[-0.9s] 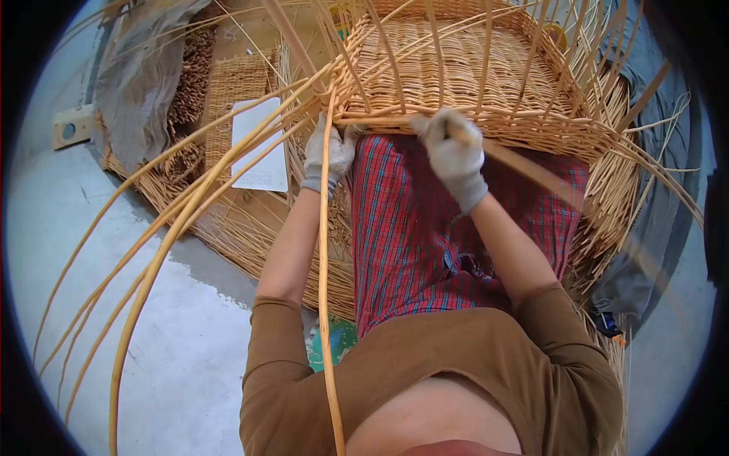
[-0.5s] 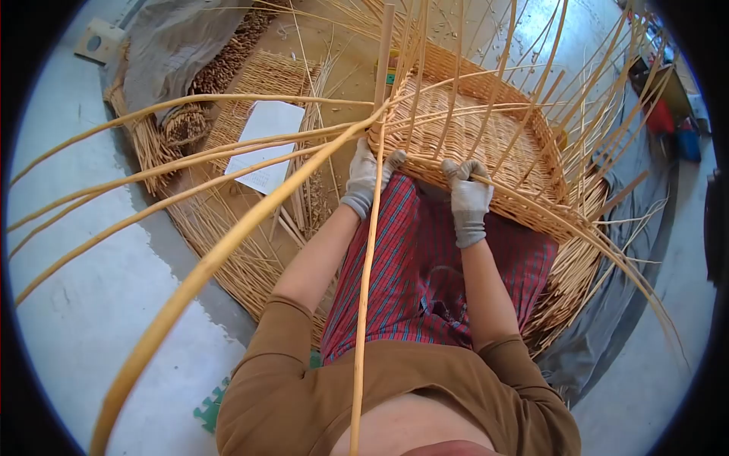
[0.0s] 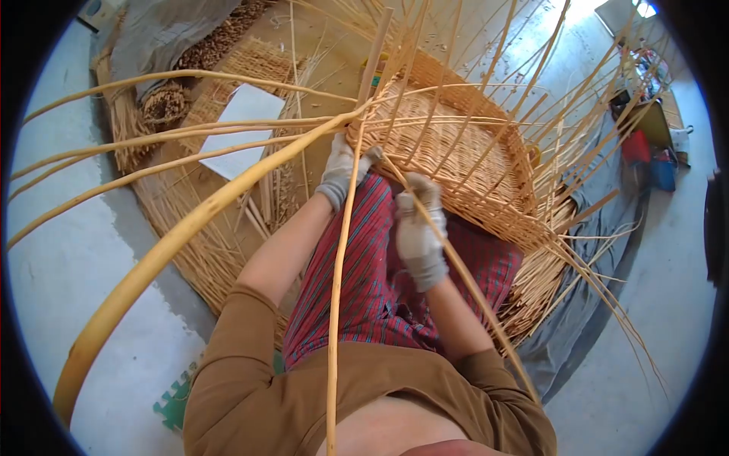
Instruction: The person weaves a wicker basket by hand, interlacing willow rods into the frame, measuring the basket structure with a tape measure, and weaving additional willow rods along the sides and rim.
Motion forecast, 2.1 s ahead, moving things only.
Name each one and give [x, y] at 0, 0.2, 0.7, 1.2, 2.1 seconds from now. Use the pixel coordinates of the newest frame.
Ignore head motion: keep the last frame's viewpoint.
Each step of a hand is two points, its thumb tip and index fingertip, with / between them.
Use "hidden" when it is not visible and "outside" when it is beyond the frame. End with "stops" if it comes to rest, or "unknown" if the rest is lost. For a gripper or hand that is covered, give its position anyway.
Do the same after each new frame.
long willow weaving rod: [461, 268] [415, 49] [425, 24] [539, 168] [503, 65]
left hand: [382, 149]/[353, 128] [381, 143]/[352, 131] [380, 138]/[352, 126] [386, 176]/[386, 156] [427, 151]/[418, 159]
right hand: [396, 195]/[403, 189] [402, 102]/[401, 82] [433, 22]/[446, 14] [485, 182]/[497, 168] [480, 106]/[508, 79]

